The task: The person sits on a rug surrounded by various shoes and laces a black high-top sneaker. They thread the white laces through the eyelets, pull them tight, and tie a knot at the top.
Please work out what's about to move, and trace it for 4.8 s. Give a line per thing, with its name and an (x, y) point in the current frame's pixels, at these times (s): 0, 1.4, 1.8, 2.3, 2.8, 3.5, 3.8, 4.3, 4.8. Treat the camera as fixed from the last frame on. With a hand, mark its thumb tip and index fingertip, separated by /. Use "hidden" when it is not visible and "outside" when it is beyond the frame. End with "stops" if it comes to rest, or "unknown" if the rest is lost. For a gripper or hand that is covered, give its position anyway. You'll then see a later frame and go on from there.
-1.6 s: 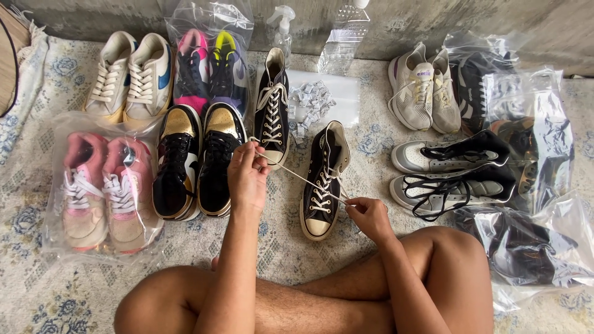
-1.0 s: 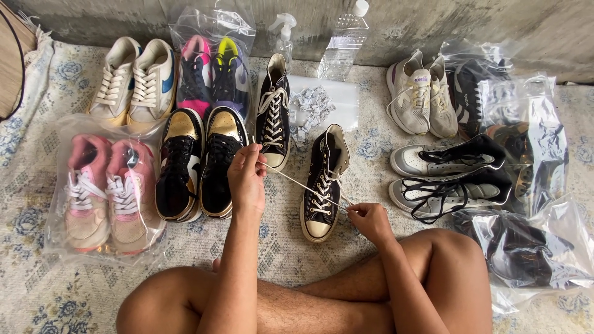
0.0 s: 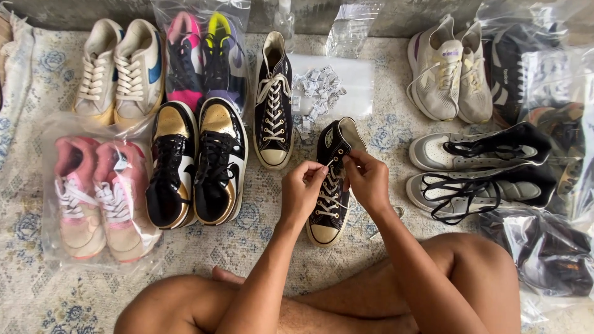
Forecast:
left hand: (327, 170)/(326, 172) (325, 160)/(314, 157) (321, 162)/(324, 167) (315, 163)/(320, 169) (318, 160)/(320, 167) (315, 160)/(319, 144) (317, 159)/(319, 159) (322, 163)/(327, 165) (324, 162)/(326, 161)
right hand: (348, 161)/(344, 154) (350, 165)/(345, 160) (344, 162)/(347, 171) (355, 161)/(352, 174) (353, 163)/(353, 173) (330, 165)/(330, 154) (338, 162)/(336, 154) (340, 157)/(332, 159) (341, 163)/(329, 159)

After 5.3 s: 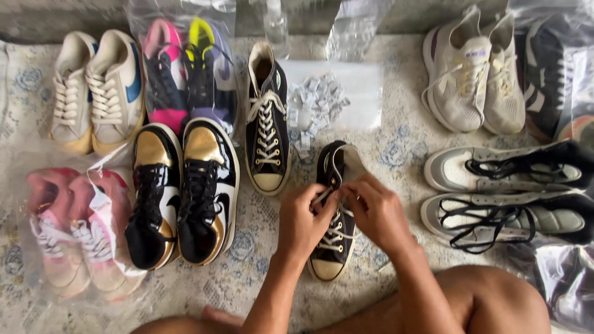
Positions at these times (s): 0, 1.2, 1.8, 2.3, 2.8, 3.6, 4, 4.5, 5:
white shoelace: (333, 223) (339, 210) (344, 212) (338, 213) (335, 211) (335, 212) (335, 211) (335, 214) (337, 217)
left hand: (338, 194)/(331, 198) (324, 197)/(323, 179) (339, 209)/(329, 204) (322, 199)/(318, 203) (315, 192)/(312, 194) (323, 189)/(321, 190) (324, 191)/(321, 190) (329, 192)/(327, 175) (332, 198)/(332, 183)
right hand: (345, 191)/(345, 188) (454, 170)/(446, 167) (542, 190)/(540, 185) (402, 223)/(390, 221) (350, 246)/(358, 249) (341, 197)/(342, 191) (353, 201)/(353, 201) (345, 255)/(360, 259) (336, 268)/(347, 270)

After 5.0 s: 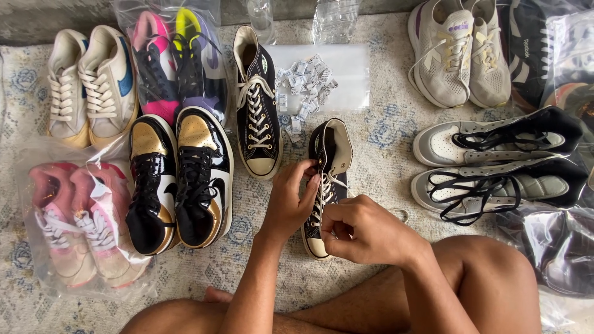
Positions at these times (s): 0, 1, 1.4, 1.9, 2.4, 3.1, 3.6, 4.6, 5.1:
black high-top canvas sneaker: (327, 187) (329, 186) (321, 187) (354, 196) (384, 214) (375, 221) (380, 198) (333, 219) (336, 243)
white shoelace: (323, 195) (324, 184) (314, 194) (335, 221) (336, 202) (337, 161) (347, 159) (325, 174) (325, 174)
left hand: (318, 178)/(318, 164) (342, 181)/(315, 160) (305, 175)/(310, 180) (348, 204)/(339, 184) (324, 216)/(328, 208) (284, 185)/(286, 209) (301, 183)/(297, 191) (315, 201)/(323, 204) (357, 233)/(357, 232)
right hand: (322, 241)/(332, 243) (339, 175)/(356, 142) (344, 163)/(366, 137) (353, 205)/(385, 158) (375, 236)/(439, 166) (373, 253)/(453, 144) (388, 217)/(435, 147) (362, 178)/(351, 166) (380, 290)/(371, 243)

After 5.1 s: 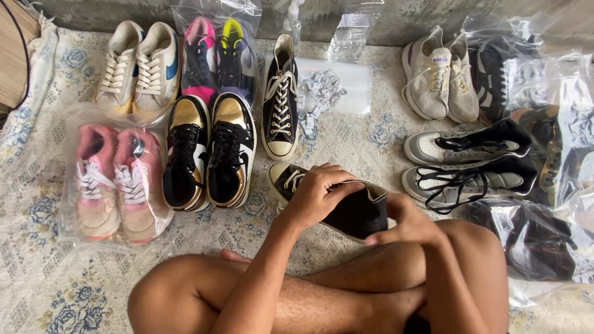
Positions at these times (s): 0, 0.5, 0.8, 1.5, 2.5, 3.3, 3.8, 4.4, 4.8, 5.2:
black high-top canvas sneaker: (339, 204) (356, 193) (345, 168) (326, 163) (323, 166) (326, 163) (329, 157) (328, 162) (330, 167) (329, 169)
left hand: (359, 183)/(359, 186) (385, 202)/(381, 173) (363, 191)/(351, 166) (344, 190)/(326, 169) (325, 198)/(325, 194) (329, 180)/(327, 181) (333, 173)/(329, 176) (322, 190)/(322, 185) (320, 172)/(319, 175) (315, 169)/(315, 171)
right hand: (372, 248)/(366, 211) (351, 241)/(359, 228) (324, 205)/(342, 195) (324, 207)/(341, 174) (348, 202)/(334, 203) (327, 201)/(336, 193) (334, 187)/(337, 181) (346, 178)/(343, 176) (349, 167)/(349, 167) (349, 165)/(351, 168)

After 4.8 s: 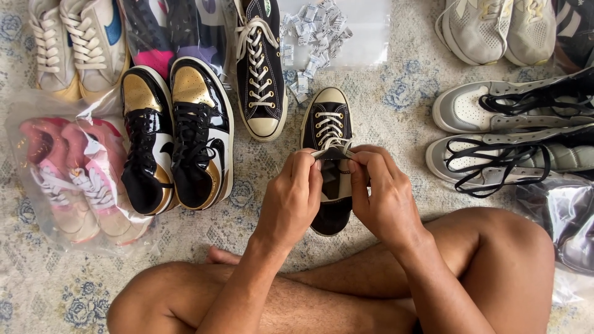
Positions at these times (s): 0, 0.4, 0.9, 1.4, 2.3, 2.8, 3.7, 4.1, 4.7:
black high-top canvas sneaker: (329, 160) (326, 163) (332, 158) (331, 165) (330, 170) (334, 167) (334, 187) (340, 171) (332, 160)
left hand: (315, 166)/(315, 169) (308, 163)/(308, 166) (331, 180)/(332, 149) (330, 183)/(334, 160) (324, 190)/(328, 169) (326, 186)/(333, 170) (323, 174)/(330, 174) (325, 192)/(316, 168) (323, 174)/(338, 153)
right hand: (354, 162)/(354, 160) (353, 158)/(357, 161) (355, 167)/(357, 169) (347, 194)/(353, 188) (353, 197)/(365, 171) (355, 185)/(356, 174) (358, 175)/(352, 170) (350, 179)/(341, 172) (347, 186)/(348, 164)

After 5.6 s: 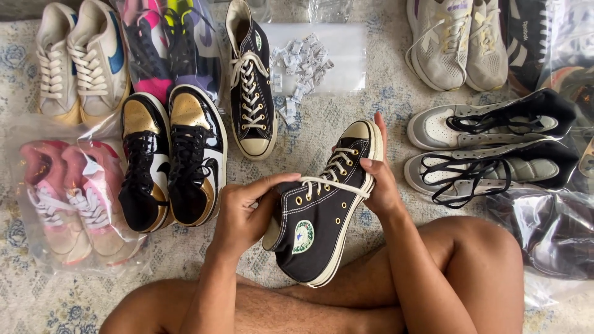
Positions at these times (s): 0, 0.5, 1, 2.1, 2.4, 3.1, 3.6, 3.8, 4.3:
black high-top canvas sneaker: (325, 206) (323, 207) (329, 197) (326, 194) (322, 194) (326, 187) (328, 180) (328, 184) (321, 182)
left hand: (283, 189)/(299, 177) (275, 190)/(293, 180) (272, 180)/(281, 156) (246, 172)/(273, 162) (253, 173)/(282, 155) (279, 183)/(273, 180) (274, 174)/(277, 178) (275, 174)/(267, 169) (271, 166)/(270, 155)
right hand: (364, 161)/(378, 119) (362, 160)/(376, 116) (373, 150)/(383, 120) (375, 146)/(393, 110) (372, 150)/(392, 111) (371, 152)/(401, 114) (379, 153)/(406, 117) (390, 146)/(401, 116) (383, 142)/(385, 124)

